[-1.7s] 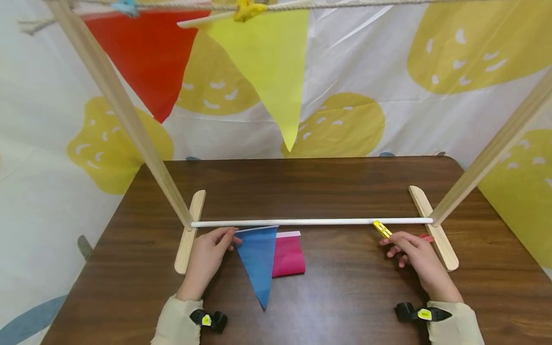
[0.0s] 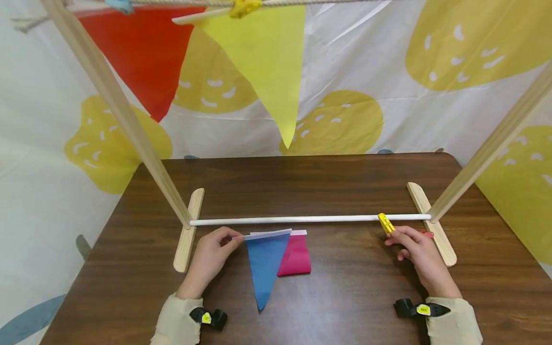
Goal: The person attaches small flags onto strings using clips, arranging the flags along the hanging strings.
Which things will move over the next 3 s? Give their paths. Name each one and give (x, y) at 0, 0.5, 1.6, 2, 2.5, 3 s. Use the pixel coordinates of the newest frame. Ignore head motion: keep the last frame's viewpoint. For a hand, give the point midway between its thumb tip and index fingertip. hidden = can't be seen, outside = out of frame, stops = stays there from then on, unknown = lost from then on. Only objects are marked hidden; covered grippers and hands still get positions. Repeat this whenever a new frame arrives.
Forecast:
blue triangular flag: (266, 260) (268, 261) (269, 257) (271, 254) (277, 251) (288, 248)
left hand: (248, 234) (249, 232) (246, 229) (245, 228) (249, 230) (257, 227)

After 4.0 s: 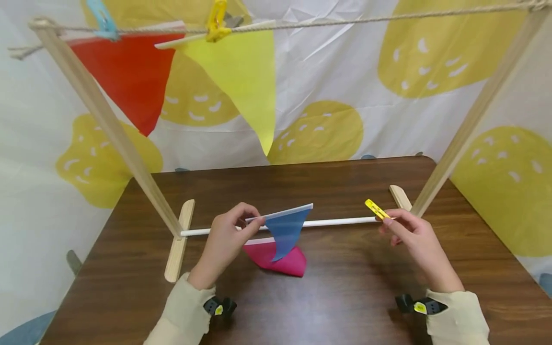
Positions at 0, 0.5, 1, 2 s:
blue triangular flag: (286, 227) (296, 201) (303, 222) (326, 198)
yellow clothespin: (378, 210) (378, 194) (371, 180) (369, 158)
left hand: (267, 217) (272, 203) (278, 196) (288, 169)
right hand: (381, 216) (382, 201) (376, 187) (377, 169)

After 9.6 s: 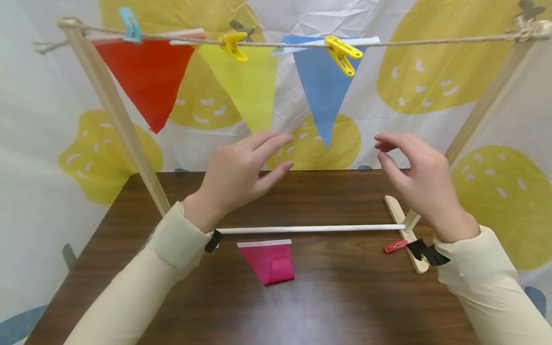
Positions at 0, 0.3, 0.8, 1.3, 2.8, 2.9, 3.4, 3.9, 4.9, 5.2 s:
left hand: (294, 154) (286, 169) (278, 196) (275, 209) (265, 227) (265, 228) (260, 232) (259, 234) stops
right hand: (376, 148) (376, 160) (372, 177) (364, 194) (363, 214) (364, 214) (367, 220) (374, 223) (382, 236) (382, 238)

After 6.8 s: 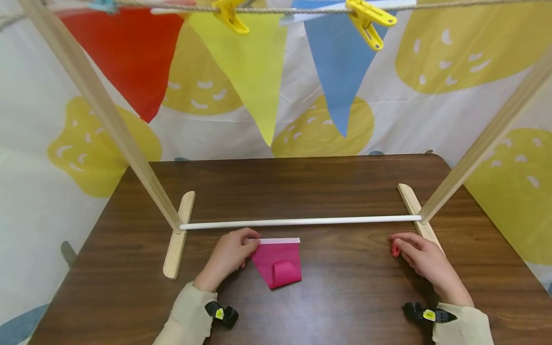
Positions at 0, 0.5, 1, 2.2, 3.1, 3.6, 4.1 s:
pink flag with curled tip: (279, 262) (279, 262) (279, 264) (278, 266) (275, 271) (278, 266) (269, 274)

